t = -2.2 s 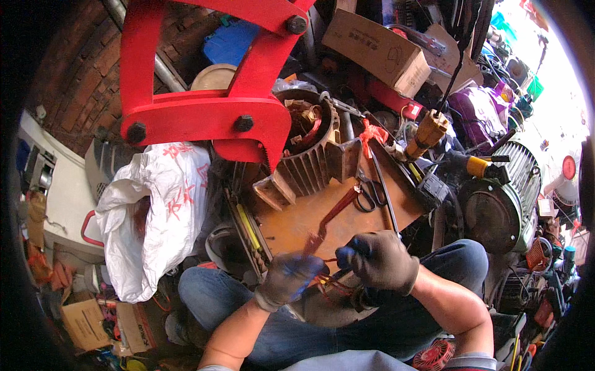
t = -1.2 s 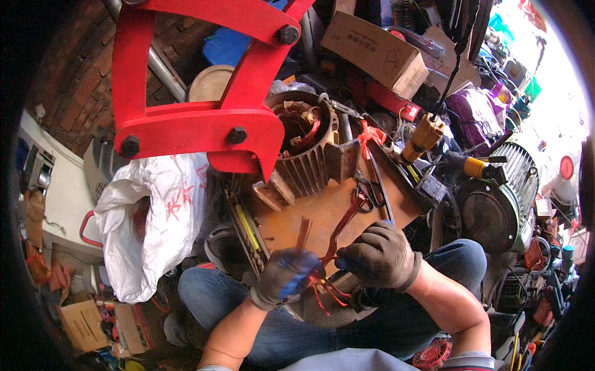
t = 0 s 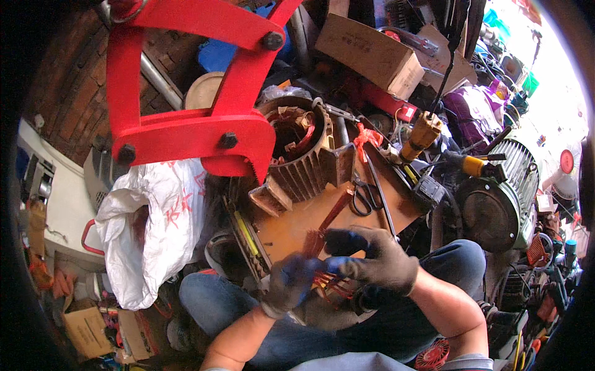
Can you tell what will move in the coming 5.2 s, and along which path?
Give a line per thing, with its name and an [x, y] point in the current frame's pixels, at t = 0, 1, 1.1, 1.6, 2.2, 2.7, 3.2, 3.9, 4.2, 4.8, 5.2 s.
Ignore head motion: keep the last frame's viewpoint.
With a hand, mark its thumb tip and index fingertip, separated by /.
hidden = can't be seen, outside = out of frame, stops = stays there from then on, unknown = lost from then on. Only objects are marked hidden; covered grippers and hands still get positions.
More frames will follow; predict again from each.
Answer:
bundle of copper winding wires: [318, 262] [322, 271] stops
left hand: [312, 266]/[319, 264] [326, 289]/[332, 262] [327, 289]/[332, 262] [315, 274]/[323, 266] [288, 260]/[320, 256] [317, 281]/[320, 271] [307, 266]/[319, 268] [313, 272]/[320, 270] [313, 279]/[314, 268] [314, 281]/[323, 270] [322, 280]/[332, 265]
right hand: [335, 266]/[328, 240] [328, 277]/[320, 261] [328, 278]/[319, 261] [327, 271]/[317, 256] [322, 273]/[322, 257] [325, 267]/[322, 256] [327, 264]/[325, 238] [331, 264]/[325, 254] [328, 273]/[323, 256] [331, 269]/[326, 252] [329, 283]/[319, 263]

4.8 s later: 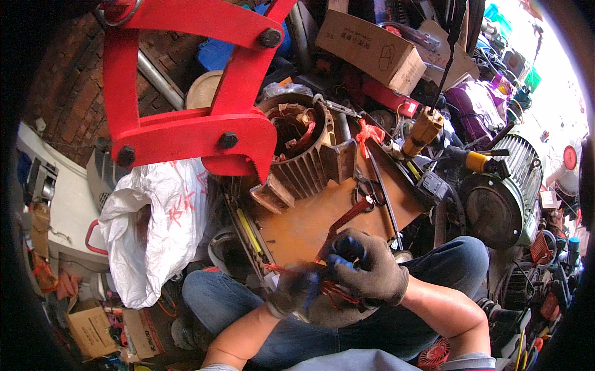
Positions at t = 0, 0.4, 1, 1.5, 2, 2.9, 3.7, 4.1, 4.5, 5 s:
left hand: [316, 278]/[325, 267] [324, 277]/[334, 262] [323, 280]/[328, 270] [330, 283]/[334, 266] [325, 278]/[330, 271] [327, 279]/[328, 271] [329, 283]/[331, 270] [329, 278]/[333, 267] [329, 282]/[333, 267] [320, 270]/[323, 267]
right hand: [331, 267]/[327, 249] [329, 280]/[320, 260] [329, 289]/[320, 262] [328, 282]/[324, 262] [331, 276]/[322, 254] [327, 281]/[325, 260] [328, 276]/[322, 255] [331, 268]/[326, 254] [327, 269]/[319, 251] [336, 250]/[331, 244]

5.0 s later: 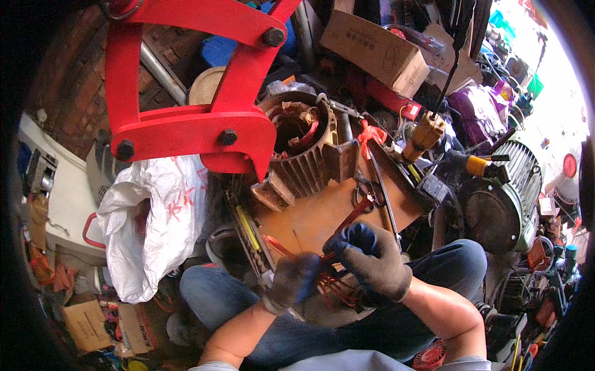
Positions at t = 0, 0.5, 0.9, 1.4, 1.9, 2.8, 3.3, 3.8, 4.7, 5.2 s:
bundle of copper winding wires: [322, 263] [308, 263] [306, 260] [303, 260] [306, 260] [309, 266] [308, 255] [320, 264] [326, 272] [325, 270]
left hand: [319, 268]/[322, 266] [307, 265]/[322, 263] [313, 266]/[317, 254] [317, 272]/[320, 262] [315, 270]/[318, 258] [309, 268]/[317, 272] [304, 255]/[314, 251] [319, 274]/[326, 261] [328, 287]/[337, 265] [322, 278]/[329, 262]
right hand: [337, 249]/[332, 243] [344, 257]/[321, 244] [328, 256]/[331, 252] [329, 254]/[329, 265] [332, 248]/[333, 264] [338, 271]/[329, 242] [334, 253]/[341, 261] [329, 266]/[325, 240] [328, 277]/[323, 259] [330, 266]/[326, 254]

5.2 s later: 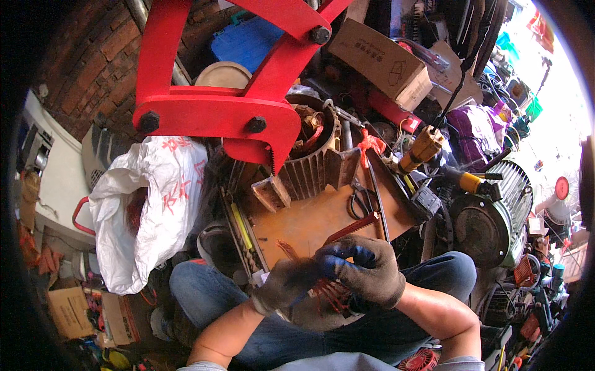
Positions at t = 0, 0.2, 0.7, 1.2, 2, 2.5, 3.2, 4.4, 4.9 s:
left hand: [318, 280]/[325, 265] [318, 281]/[326, 266] [325, 288]/[333, 266] [318, 279]/[326, 260] [323, 282]/[329, 266] [324, 285]/[327, 269] [321, 287]/[326, 274] [328, 294]/[335, 264] [328, 288]/[330, 258]
right hand: [330, 268]/[325, 256] [326, 268]/[323, 251] [320, 268]/[318, 253] [326, 255]/[324, 244] [322, 268]/[317, 255] [327, 281]/[321, 265] [328, 283]/[324, 265] [327, 294]/[316, 266] [324, 279]/[316, 263]

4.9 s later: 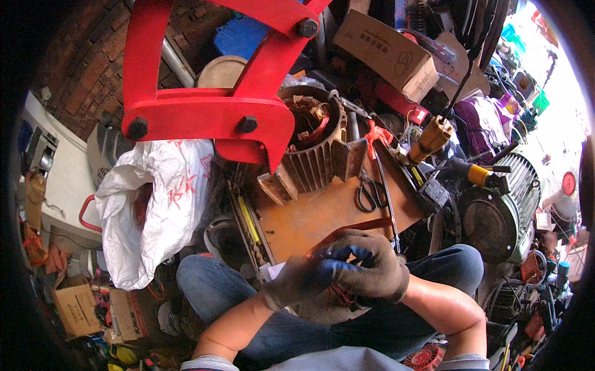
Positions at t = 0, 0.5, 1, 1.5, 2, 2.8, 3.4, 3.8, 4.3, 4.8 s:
bundle of copper winding wires: [325, 267] [329, 266] [327, 256] [319, 266] [322, 259] [321, 261] [321, 263] [322, 257] [319, 255] [333, 269]
left hand: [335, 281]/[337, 251] [333, 276]/[339, 249] [320, 261]/[325, 257] [320, 270]/[328, 260] [326, 271]/[332, 258] [323, 268]/[328, 260] [322, 270]/[328, 264] [317, 251]/[328, 249] [324, 268]/[331, 253] [331, 279]/[336, 261]
right hand: [330, 273]/[322, 256] [332, 264]/[324, 250] [339, 238]/[335, 238] [351, 264]/[333, 244] [345, 256]/[342, 241] [348, 264]/[341, 239] [349, 271]/[339, 245] [346, 242]/[347, 260] [347, 260]/[352, 239] [338, 268]/[330, 258]

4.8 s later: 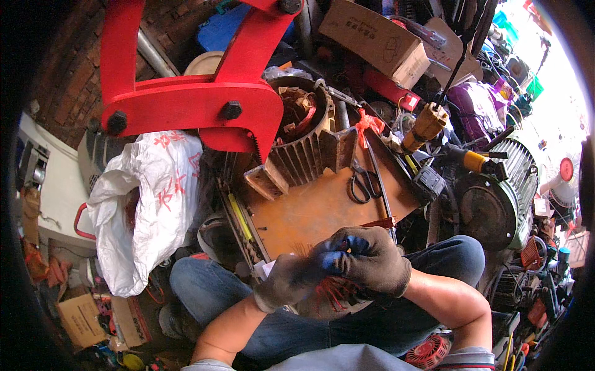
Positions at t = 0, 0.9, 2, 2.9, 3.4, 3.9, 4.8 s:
bundle of copper winding wires: [326, 266] [328, 271] [330, 274] [330, 277] stops
left hand: [325, 276]/[330, 257] [330, 275]/[337, 262] [329, 280]/[334, 270] stops
right hand: [330, 266]/[322, 255] [322, 268]/[316, 249] [327, 258]/[323, 246] [326, 254]/[323, 247] [319, 263]/[314, 241] [322, 256]/[316, 244] [325, 246]/[318, 235]

